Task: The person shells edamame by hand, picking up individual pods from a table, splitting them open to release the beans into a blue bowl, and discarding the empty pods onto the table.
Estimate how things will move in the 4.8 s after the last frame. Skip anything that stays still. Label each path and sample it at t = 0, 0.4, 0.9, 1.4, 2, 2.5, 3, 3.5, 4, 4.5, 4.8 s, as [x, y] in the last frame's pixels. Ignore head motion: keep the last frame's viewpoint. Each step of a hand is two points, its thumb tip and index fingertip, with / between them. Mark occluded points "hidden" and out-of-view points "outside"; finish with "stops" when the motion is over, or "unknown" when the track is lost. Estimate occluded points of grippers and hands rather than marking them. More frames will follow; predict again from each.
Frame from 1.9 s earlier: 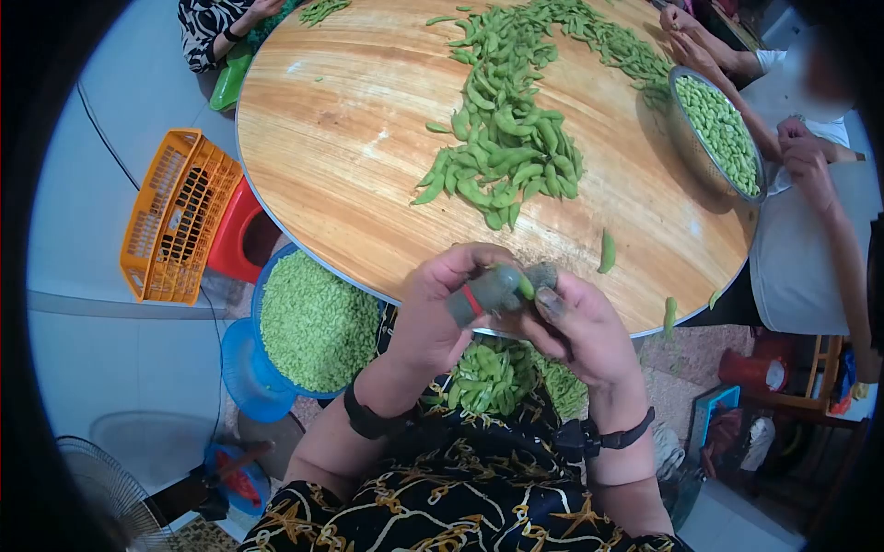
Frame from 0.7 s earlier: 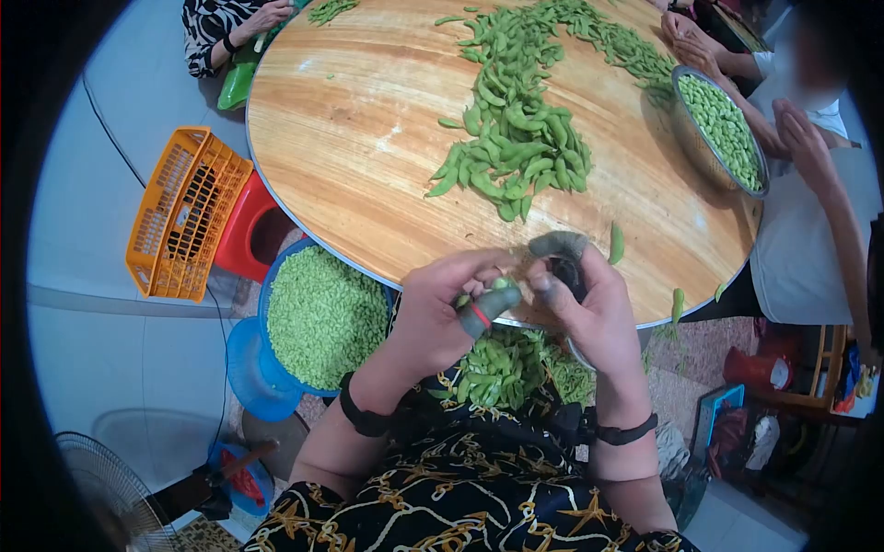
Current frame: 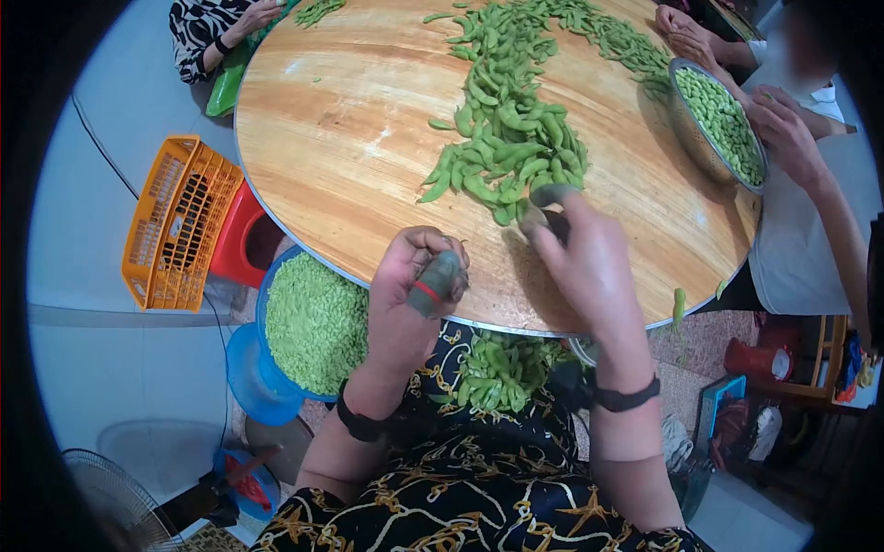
green edamame pod: [524, 211] [520, 236] [490, 283] [481, 308] [483, 286] hidden hidden hidden hidden hidden hidden
green edamame pod: hidden hidden hidden hidden hidden [535, 206] [509, 263] [490, 282] [477, 282] [464, 281] [519, 327]
green edamame pod: hidden hidden hidden hidden hidden hidden hidden hidden hidden [501, 202] [523, 217]
handful of shelled beans: hidden hidden hidden hidden hidden hidden hidden hidden [451, 302] [463, 302] [470, 302]
small dark shelling blade: [555, 225] [561, 249] [518, 304] [504, 322] [541, 264] [567, 221] [544, 318] [537, 334] [552, 296] [565, 260] [571, 241]
left hand: [442, 249]/[438, 241] [495, 270]/[493, 235] [483, 270]/[485, 266] [476, 302]/[476, 287] [472, 292]/[475, 267] [499, 306]/[515, 279] [498, 276]/[498, 269] [489, 291]/[475, 292] [487, 300]/[488, 281] [451, 288]/[462, 269] [503, 307]/[506, 275]
right hand: [532, 224]/[541, 212] [536, 252]/[538, 242] [517, 281]/[502, 306] [499, 298]/[479, 304] [500, 282]/[488, 302] [557, 219]/[568, 225] [536, 292]/[529, 321] [529, 299]/[512, 323] [496, 298]/[488, 314] [504, 215]/[521, 215] [549, 236]/[552, 233]

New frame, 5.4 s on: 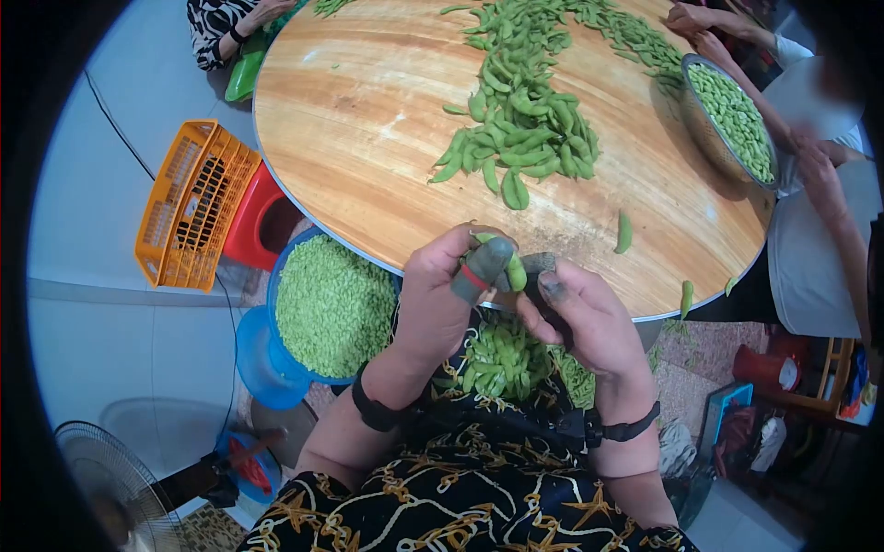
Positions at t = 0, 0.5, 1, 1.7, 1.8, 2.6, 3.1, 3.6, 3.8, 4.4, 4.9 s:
green edamame pod: [512, 265] [511, 284] [501, 231] hidden hidden hidden hidden hidden hidden hidden hidden
green edamame pod: [510, 190] [510, 190] [510, 190] [510, 190] [510, 190] [508, 181] [515, 247] [516, 283] [493, 269] [500, 301] hidden
handful of shelled beans: hidden hidden [479, 248] hidden hidden hidden [474, 236] [449, 251] [438, 258] hidden hidden
small dark shelling blade: [547, 305] hidden hidden [567, 243] [560, 242] hidden hidden hidden [520, 302] [520, 321] [540, 274]
left hand: [500, 255]/[511, 248] [505, 271]/[505, 271] [520, 244]/[503, 216] [540, 285]/[552, 249] [540, 291]/[551, 258] [452, 225]/[456, 230] [501, 236]/[509, 225] [491, 267]/[502, 249] [473, 249]/[478, 243] [486, 290]/[489, 285] [450, 219]/[449, 220]
right hand: [542, 276]/[519, 299] [523, 288]/[513, 312] [534, 249]/[529, 247] [544, 246]/[537, 232] [542, 247]/[535, 233] [523, 198]/[544, 192] [515, 262]/[544, 250] [523, 265]/[518, 288] [518, 276]/[502, 298] [516, 293]/[493, 306] [493, 227]/[508, 228]

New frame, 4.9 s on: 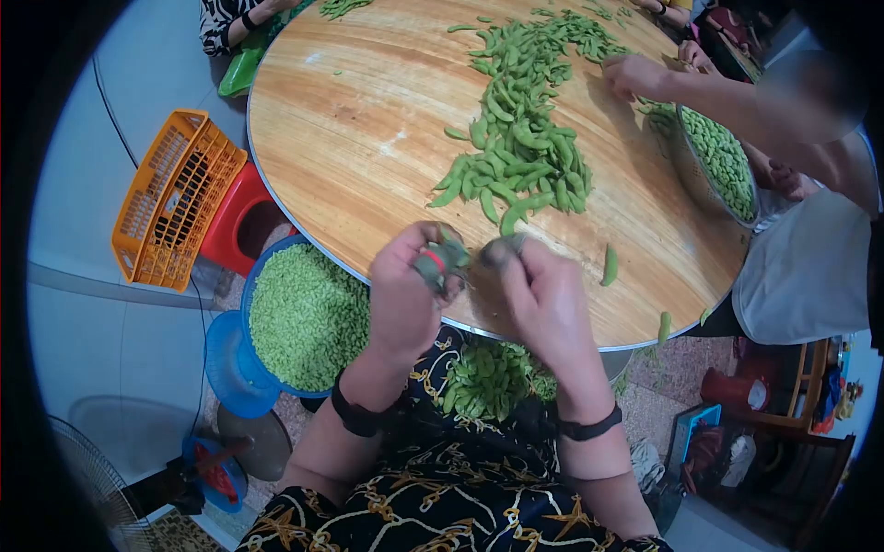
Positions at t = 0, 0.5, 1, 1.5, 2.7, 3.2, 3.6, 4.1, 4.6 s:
green edamame pod: [512, 217] [510, 241] [493, 272] [489, 275] [520, 274] [529, 286] [524, 319] hidden hidden
green edamame pod: hidden hidden hidden hidden hidden hidden hidden [483, 212] [502, 295]
handful of shelled beans: hidden [449, 271] [459, 288] [474, 296] [515, 297] [525, 306] hidden hidden hidden
small dark shelling blade: [538, 306] [552, 269] [536, 338] hidden [551, 287] [564, 286] [561, 288] [557, 291] [552, 294]
left hand: [454, 247]/[452, 248] [481, 275]/[493, 258] [492, 285]/[498, 274] [522, 303]/[509, 280] [507, 282]/[513, 249] [509, 287]/[513, 261] [389, 235]/[409, 234] [258, 291]/[249, 278] [491, 300]/[499, 277]
right hand: [495, 258]/[508, 259] [532, 264]/[533, 255] [529, 305]/[514, 327] [519, 315]/[522, 317] [529, 275]/[530, 269] [542, 282]/[538, 276] [532, 308]/[523, 306] [494, 231]/[511, 235] [521, 296]/[519, 293]

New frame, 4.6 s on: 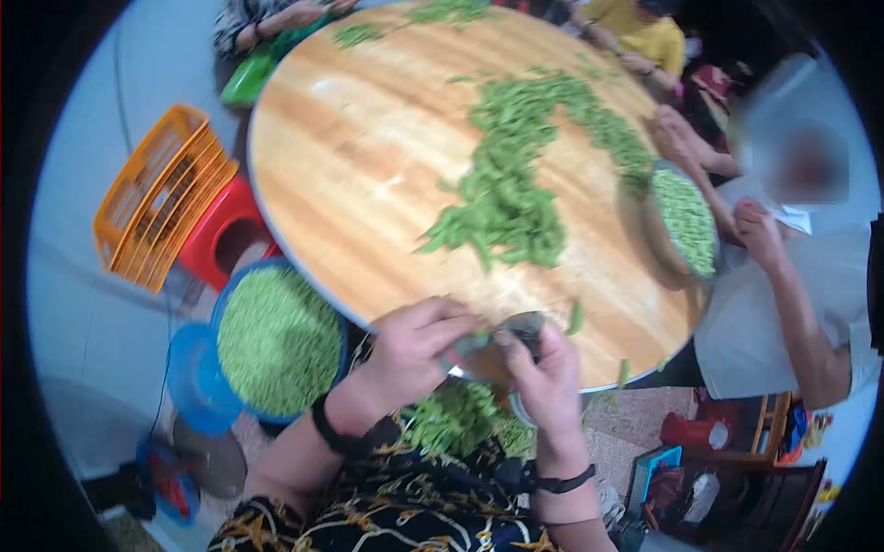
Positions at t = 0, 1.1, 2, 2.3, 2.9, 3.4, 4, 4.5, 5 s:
green edamame pod: [482, 338] [482, 330] [462, 342] [474, 352] hidden hidden hidden hidden hidden
green edamame pod: hidden [482, 250] [482, 250] [482, 250] [487, 249] [460, 295] [473, 317] [483, 318] [486, 340]
small dark shelling blade: [526, 339] hidden hidden [499, 309] hidden hidden hidden hidden [520, 328]
left hand: [471, 342]/[480, 322] [490, 342]/[495, 326] [445, 334]/[456, 312] [429, 316]/[434, 297] [462, 299]/[478, 265] [465, 301]/[453, 296] [472, 317]/[477, 321] [484, 336]/[482, 317] [481, 349]/[499, 313]
right hand: [499, 339]/[497, 337] [500, 347]/[495, 353] [476, 310]/[464, 309] [488, 309]/[479, 306] [498, 281]/[503, 280] [502, 298]/[478, 315] [503, 328]/[492, 342] [506, 335]/[502, 352] [505, 331]/[498, 317]

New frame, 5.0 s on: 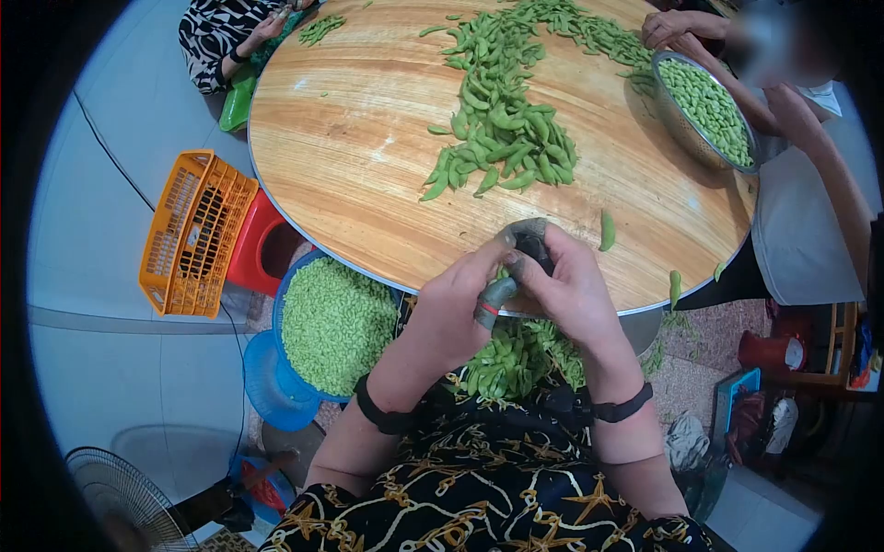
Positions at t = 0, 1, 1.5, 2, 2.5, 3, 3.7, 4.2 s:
green edamame pod: [503, 272] [464, 239] [538, 297] hidden hidden hidden hidden hidden
green edamame pod: hidden [513, 179] [509, 208] [502, 247] [498, 256] [496, 265] [492, 330] hidden
green edamame pod: hidden hidden [534, 201] [534, 201] [534, 201] [534, 201] [534, 201] [472, 209]
small dark shelling blade: [532, 251] [547, 223] [553, 211] [546, 299] [543, 270] [540, 243] [516, 221] [500, 208]
left hand: [497, 282]/[504, 239] [443, 248]/[442, 233] [509, 289]/[517, 251] [496, 248]/[497, 242] [523, 276]/[518, 252] [507, 271]/[502, 227] [433, 239]/[425, 222] [436, 233]/[435, 211]
right hand: [514, 257]/[506, 244] [532, 192]/[536, 180] [541, 211]/[545, 205] [541, 266]/[528, 296] [525, 269]/[518, 278] [515, 250]/[512, 226] [477, 283]/[465, 281] [493, 213]/[498, 203]

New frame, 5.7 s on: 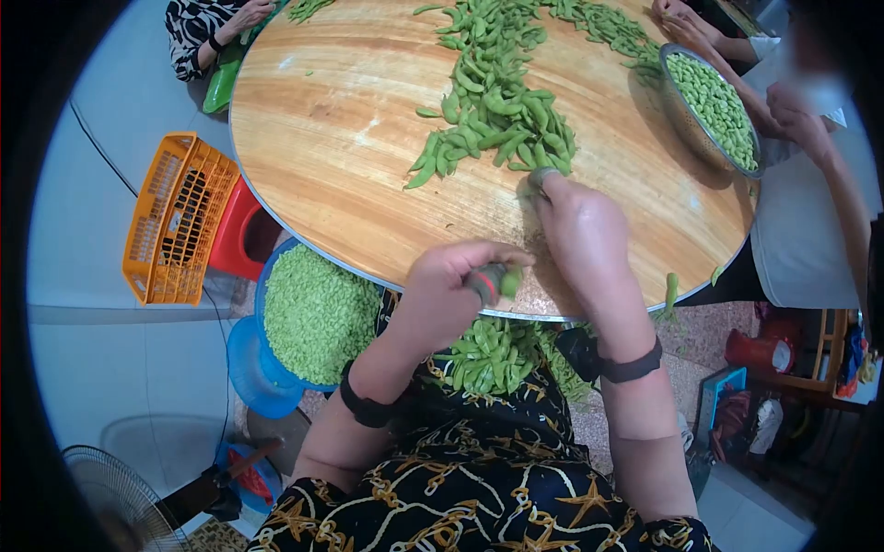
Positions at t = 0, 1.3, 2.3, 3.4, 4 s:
green edamame pod: [539, 172] [485, 298] [469, 255] hidden hidden
green edamame pod: hidden hidden hidden [521, 235] [503, 271]
small dark shelling blade: hidden [512, 325] hidden hidden [532, 305]
left hand: [496, 279]/[522, 263] [469, 282]/[484, 270] [503, 255]/[495, 246] [504, 254]/[509, 237] [496, 255]/[497, 255]
right hand: [548, 199]/[549, 188] [509, 289]/[494, 309] [516, 258]/[508, 261] [526, 253]/[530, 239] [525, 278]/[516, 305]

